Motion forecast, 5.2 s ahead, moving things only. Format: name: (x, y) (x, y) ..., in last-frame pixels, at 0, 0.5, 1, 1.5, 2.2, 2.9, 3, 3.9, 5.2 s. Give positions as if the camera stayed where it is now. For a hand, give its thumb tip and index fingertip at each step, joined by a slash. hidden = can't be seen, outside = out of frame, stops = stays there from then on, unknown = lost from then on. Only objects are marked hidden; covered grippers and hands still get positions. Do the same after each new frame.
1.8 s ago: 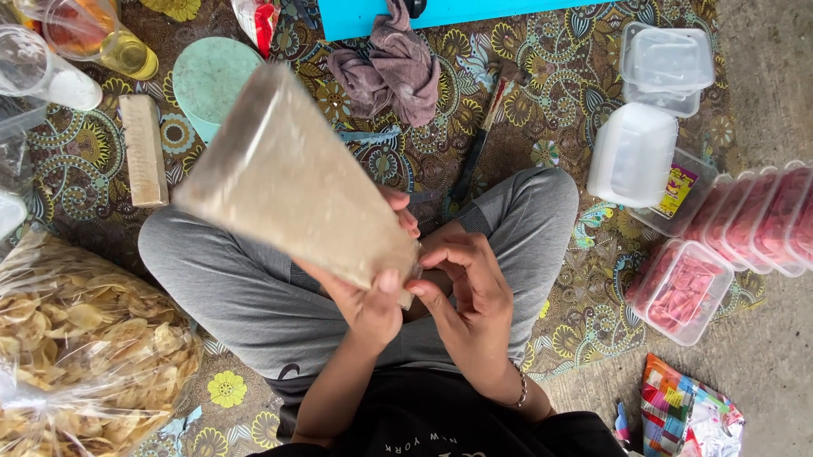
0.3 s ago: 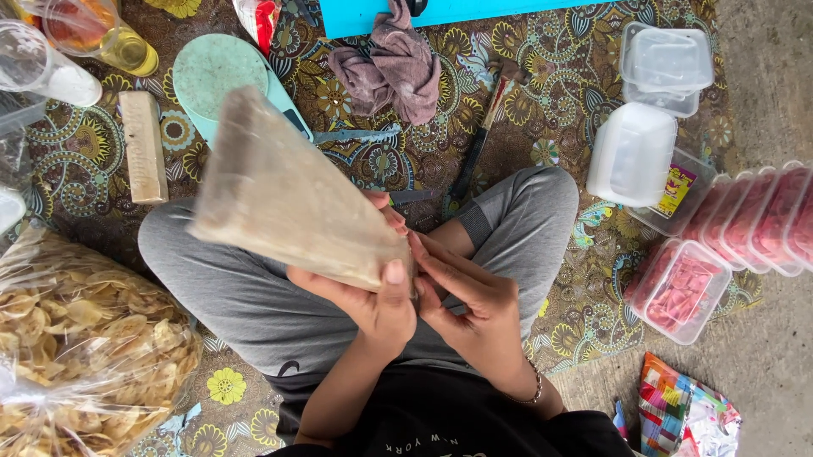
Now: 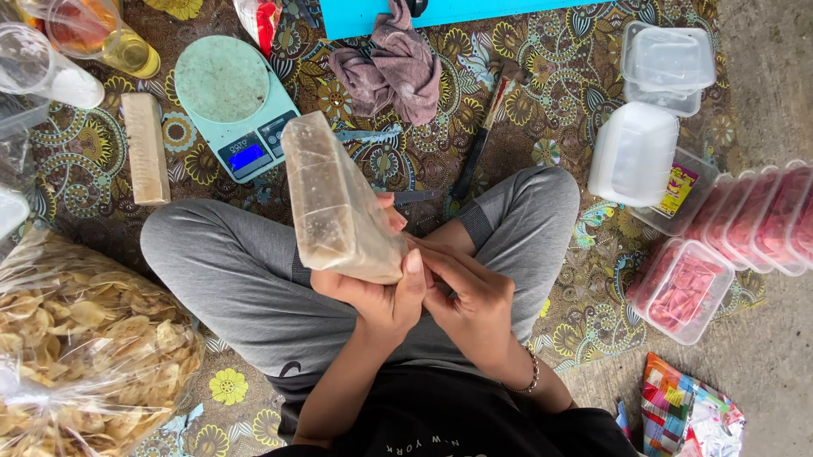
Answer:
plastic-wrapped beige slab: (340, 206) (305, 188) (344, 135) (339, 152) (262, 207) (244, 191) (247, 189) (272, 186) (273, 190)
left hand: (414, 250)/(324, 237) (368, 220)/(295, 201) (378, 192)/(332, 151) (380, 199)/(335, 155) (309, 220)/(252, 194) (253, 207)/(251, 161) (265, 212)/(265, 166) (263, 195)/(256, 168) (263, 197)/(247, 180)
right hand: (415, 261)/(405, 250) (406, 225)/(394, 218) (396, 221)/(388, 190) (408, 215)/(396, 206) (423, 201)/(411, 231) (421, 237)/(443, 207) (386, 240)/(406, 225) (415, 219)/(431, 206) (391, 233)/(422, 211)

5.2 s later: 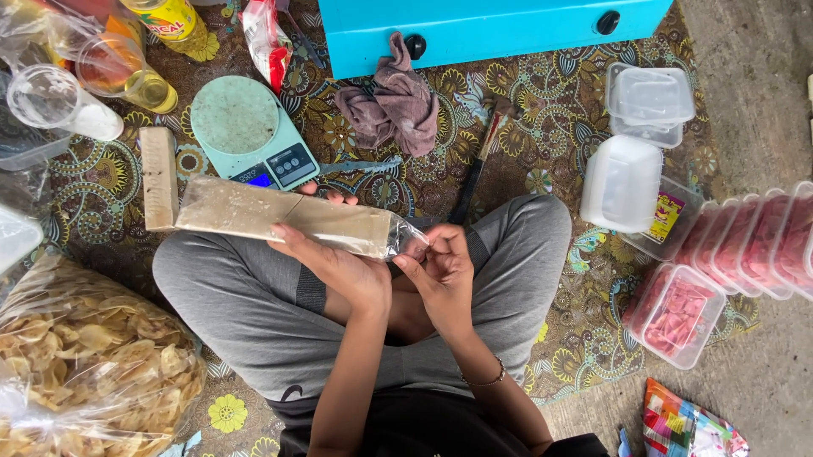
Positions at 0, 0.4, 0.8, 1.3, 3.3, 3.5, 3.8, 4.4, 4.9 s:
plastic-wrapped beige slab: (287, 218) (263, 211) (268, 213) (326, 193) hidden hidden (430, 282) (414, 279) (309, 246)
clear rectangular plastic container: (22, 137) (22, 137) (22, 137) (22, 137) outside (175, 91) (214, 97) (220, 100) (220, 100)
left hand: (279, 226)/(263, 209) (246, 252)/(257, 171) (232, 258)/(289, 174) (290, 228)/(351, 174) outside/(2, 147) (170, 137)/(171, 135) (207, 135)/(204, 137) (355, 293)/(383, 232) (290, 269)/(310, 241)
right hand: (395, 259)/(424, 238) (417, 255)/(405, 243) (395, 260)/(390, 244) (393, 254)/(387, 248) unknown

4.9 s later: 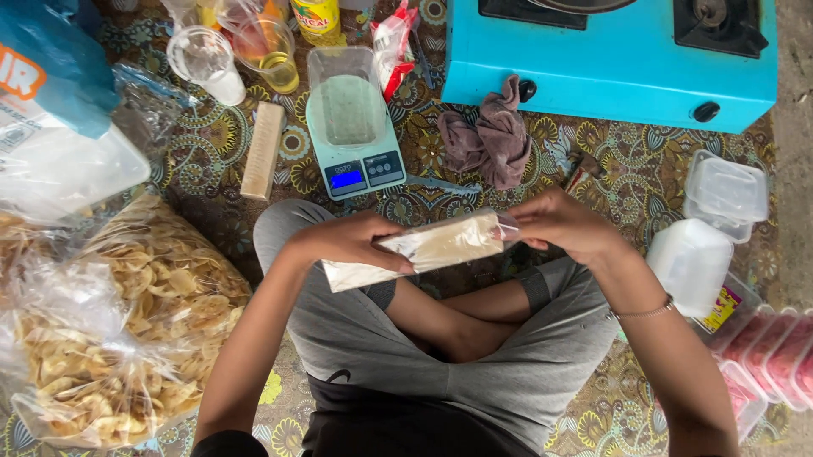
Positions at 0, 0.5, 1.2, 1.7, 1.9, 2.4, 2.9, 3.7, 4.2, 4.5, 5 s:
plastic-wrapped beige slab: (419, 250) (358, 243) (394, 338) (447, 401) (443, 372) (485, 313) (516, 309) (499, 272) (498, 276) (482, 276) (490, 272)
left hand: (404, 268)/(416, 246) (348, 264)/(355, 249) (380, 354)/(381, 349) (424, 423)/(411, 413) (427, 398)/(424, 386) (458, 306)/(469, 287) (471, 294)/(492, 286) (501, 293)/(503, 266) (483, 294)/(490, 269) (473, 285)/(467, 261) (477, 283)/(478, 259)
right hand: (504, 234)/(494, 226) (431, 207)/(424, 199) (445, 329)/(437, 310) (482, 409)/(480, 386) (487, 380)/(487, 356) (523, 337)/(526, 281) (568, 309)/(557, 295) (511, 288)/(507, 280) (500, 294)/(502, 296) (488, 283)/(487, 290) (495, 286)/(502, 290)

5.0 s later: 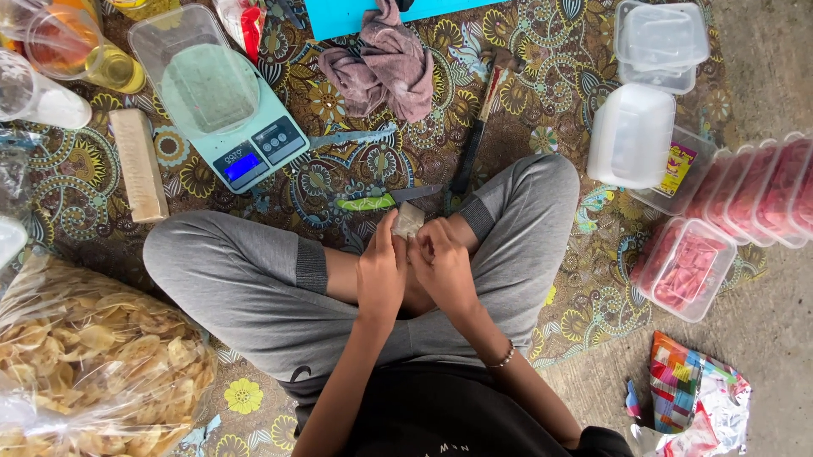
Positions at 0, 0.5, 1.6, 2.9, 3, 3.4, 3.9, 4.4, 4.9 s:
plastic-wrapped beige slab: (408, 225) (407, 234) (397, 260) (382, 261) (382, 261) (395, 242) (441, 229) (442, 230) (408, 192)
small angled beige piece: hidden hidden hidden hidden hidden (409, 251) (461, 227) (457, 231) (509, 170)
left hand: (400, 239)/(392, 214) (392, 252)/(402, 239) (402, 288)/(399, 288) (346, 267)/(346, 271) (349, 265)/(349, 270) (356, 225)/(370, 225) (431, 250)/(435, 209) (425, 246)/(432, 213) (403, 221)/(390, 196)
right hand: (415, 238)/(422, 240) (412, 261)/(409, 242) (411, 287)/(409, 284) (377, 301)/(380, 269) (379, 301)/(383, 267) (399, 269)/(409, 235) (453, 240)/(454, 221) (463, 231)/(461, 220) (526, 170)/(524, 164)

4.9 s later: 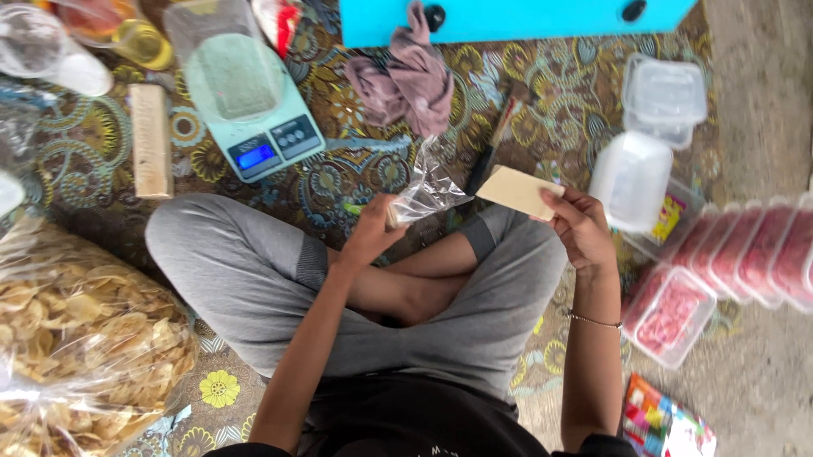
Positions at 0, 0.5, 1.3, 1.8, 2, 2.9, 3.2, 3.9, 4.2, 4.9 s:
plastic-wrapped beige slab: (417, 201) (435, 201) (447, 208) (387, 174) (387, 179) (394, 172) (395, 173) (398, 169) (400, 169) (385, 192)
small angled beige piece: (518, 192) (249, 74) (231, 75) (233, 87) stops
left hand: (407, 228)/(399, 202) (402, 235)/(394, 214) (398, 228)/(389, 206) (396, 207)/(368, 186) (401, 216)/(372, 179) (387, 224)/(377, 197) stops
right hand: (535, 194)/(533, 188) (267, 78)/(274, 87) (228, 63)/(263, 64) (344, 83)/(338, 46) (379, 154)/(406, 93) (298, 129)/(316, 124) (275, 94)/(280, 89) (280, 111)/(278, 89) (271, 104)/(278, 90) (323, 130)/(339, 120)

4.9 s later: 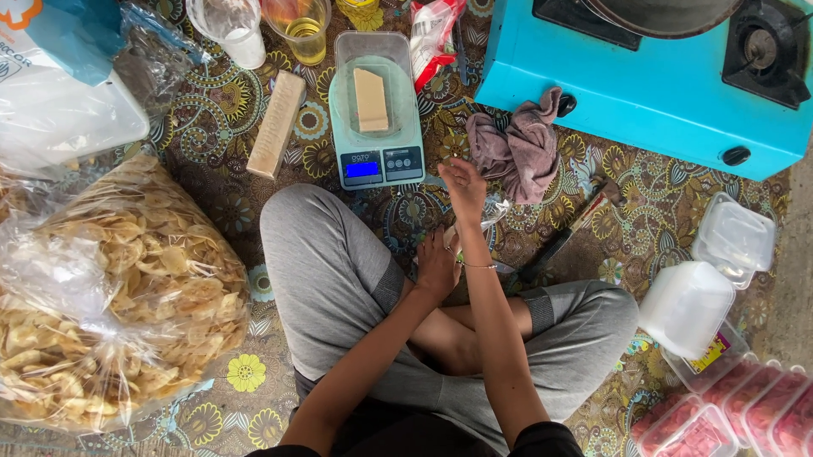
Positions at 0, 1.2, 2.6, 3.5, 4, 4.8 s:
plastic-wrapped beige slab: (457, 232) (482, 237) (453, 239) stops
small angled beige piece: (370, 100) (370, 100) (370, 100) (370, 100) (367, 94) (407, 66)
crumpled mauve cloth: (517, 149) (532, 161) (533, 171) stops
left hand: (458, 265)/(457, 235) (460, 251)/(455, 223) (424, 257)/(416, 247) stops
right hand: (441, 165)/(454, 159) (558, 190)/(579, 176) (423, 197)/(412, 163) (387, 113)/(410, 90) (355, 102)/(380, 101) (413, 69)/(410, 71)

